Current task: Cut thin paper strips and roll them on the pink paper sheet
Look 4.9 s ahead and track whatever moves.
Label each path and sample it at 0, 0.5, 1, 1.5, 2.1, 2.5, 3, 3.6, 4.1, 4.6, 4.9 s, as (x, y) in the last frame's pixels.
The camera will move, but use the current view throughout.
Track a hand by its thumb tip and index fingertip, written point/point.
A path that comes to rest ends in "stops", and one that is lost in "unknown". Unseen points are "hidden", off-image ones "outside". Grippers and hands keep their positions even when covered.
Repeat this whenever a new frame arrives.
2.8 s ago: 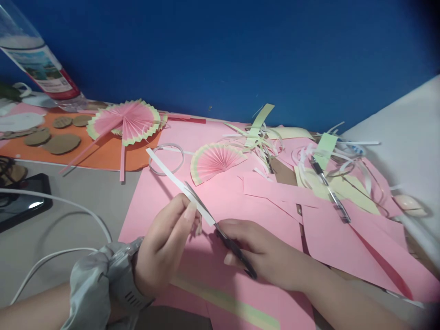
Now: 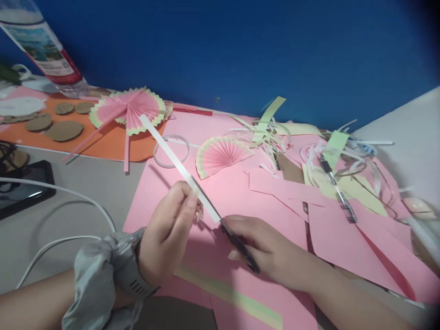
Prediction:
thin white paper strip: (181, 169) (181, 170) (178, 172) (178, 171) (181, 171) (185, 178) (191, 179) (193, 184) (196, 182) stops
left hand: (194, 191)/(199, 211) (192, 191)/(199, 209) (181, 188)/(191, 202) (185, 188)/(194, 201) (191, 192)/(191, 212) (192, 193)/(193, 212) (200, 196)/(195, 216) (200, 197)/(201, 217) (203, 197)/(199, 218) stops
right hand: (220, 249)/(243, 253) (222, 249)/(244, 251) (223, 250)/(244, 253) (225, 259)/(245, 261) (227, 255)/(243, 258) (226, 256)/(244, 258) (222, 253)/(239, 255) (228, 249)/(239, 257) (225, 248)/(235, 256) (225, 250)/(245, 252) (223, 252)/(245, 252)

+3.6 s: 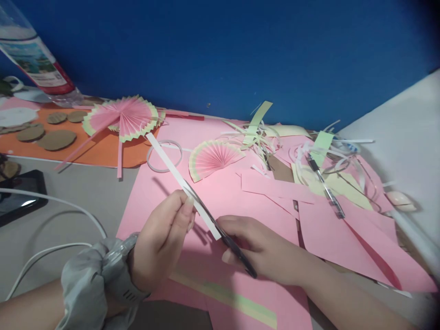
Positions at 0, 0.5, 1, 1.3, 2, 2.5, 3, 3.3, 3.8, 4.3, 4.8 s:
right hand: (220, 248)/(231, 256) (218, 247)/(227, 255) (217, 249)/(236, 251) (215, 251)/(237, 250) (215, 250)/(235, 251) (213, 249)/(235, 251) (216, 246)/(222, 256) (218, 243)/(229, 255) (213, 249)/(234, 251) (210, 250)/(235, 249) (214, 246)/(232, 251)

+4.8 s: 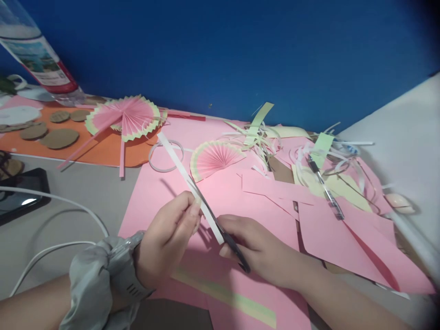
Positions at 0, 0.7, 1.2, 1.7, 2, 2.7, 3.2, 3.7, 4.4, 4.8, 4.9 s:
thin white paper strip: (192, 187) (191, 186) (188, 184) (195, 192) (199, 194) stops
left hand: (199, 200)/(195, 222) (200, 200)/(196, 221) (188, 195)/(189, 212) (198, 200)/(194, 219) (201, 201)/(196, 223) (201, 202)/(199, 225) stops

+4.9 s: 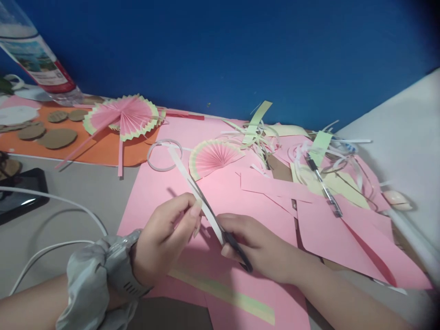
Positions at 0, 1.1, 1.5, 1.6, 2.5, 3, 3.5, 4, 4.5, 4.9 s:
black-handled scissors: (217, 222) (217, 208) (251, 189) (254, 189) (234, 212) (232, 205) (230, 207) (235, 205) (236, 210) (234, 200)
thin white paper strip: (197, 193) (200, 199) (200, 198) (198, 197) (197, 199) (203, 214) (208, 222) (209, 219) stops
left hand: (200, 203)/(196, 228) (199, 203)/(195, 228) (200, 204)/(197, 229) (199, 204)/(196, 227) (195, 199)/(197, 207) (191, 194)/(192, 216) (200, 205)/(194, 227) (203, 204)/(199, 222) (203, 204)/(202, 223) (198, 201)/(196, 222)
right hand: (212, 248)/(234, 248) (214, 235)/(230, 251) (227, 225)/(233, 227) (226, 227)/(230, 226) (217, 257)/(232, 246) (229, 245)/(238, 245) (214, 256)/(223, 244) (215, 249)/(231, 239) (219, 245)/(233, 240) (221, 238)/(233, 238)

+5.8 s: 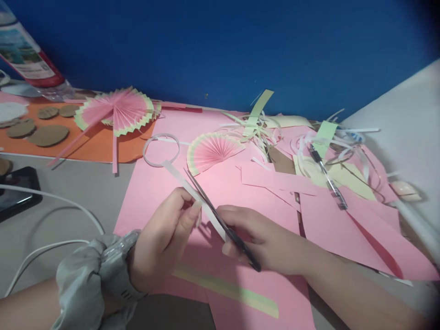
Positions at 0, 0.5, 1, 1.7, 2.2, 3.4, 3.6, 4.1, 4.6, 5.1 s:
black-handled scissors: (217, 214) (215, 217) (227, 200) (243, 197) (245, 192) (238, 190) (225, 203) (215, 216) stops
thin white paper strip: (203, 205) (202, 207) (207, 209) (208, 205) (217, 218) (214, 220) (208, 212) stops
left hand: (195, 205)/(200, 213) (195, 206)/(201, 211) (199, 206)/(202, 219) (207, 208)/(207, 225) (211, 219)/(208, 238) (205, 213)/(209, 233) (200, 211)/(210, 233) (197, 209)/(204, 235) (198, 207)/(200, 232) (194, 206)/(194, 230)
right hand: (218, 246)/(233, 242) (217, 249)/(235, 243) (214, 235)/(227, 237) (219, 226)/(229, 227) (219, 221)/(222, 217) (223, 220)/(234, 225) (230, 238)/(239, 241) (227, 247)/(227, 246) (221, 249)/(228, 250) (227, 250)/(230, 252)

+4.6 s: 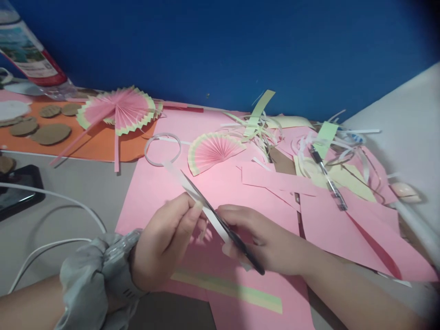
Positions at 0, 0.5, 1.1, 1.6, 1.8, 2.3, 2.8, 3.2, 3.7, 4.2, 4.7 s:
black-handled scissors: (216, 214) (215, 214) (214, 210) (214, 211) (214, 208) (212, 210) (210, 207) (213, 200) (252, 170) (231, 196) (241, 191)
thin white paper strip: (207, 210) (206, 212) (204, 207) (204, 208) (204, 205) (202, 205) (200, 203) (201, 202) (198, 194) (189, 188) (190, 186)
left hand: (199, 205)/(201, 230) (195, 204)/(195, 228) (197, 201)/(197, 224) (196, 200)/(196, 223) (196, 198)/(196, 223) (195, 196)/(193, 219) (193, 195)/(195, 218) (194, 195)/(193, 220) (196, 194)/(197, 211) (192, 193)/(195, 204) (208, 204)/(207, 220)
right hand: (222, 247)/(229, 248) (228, 248)/(231, 250) (220, 239)/(230, 244) (222, 240)/(234, 242) (216, 237)/(233, 242) (214, 234)/(228, 241) (218, 233)/(226, 241) (213, 225)/(229, 236) (243, 189)/(233, 210) (219, 236)/(228, 228) (220, 220)/(232, 222)

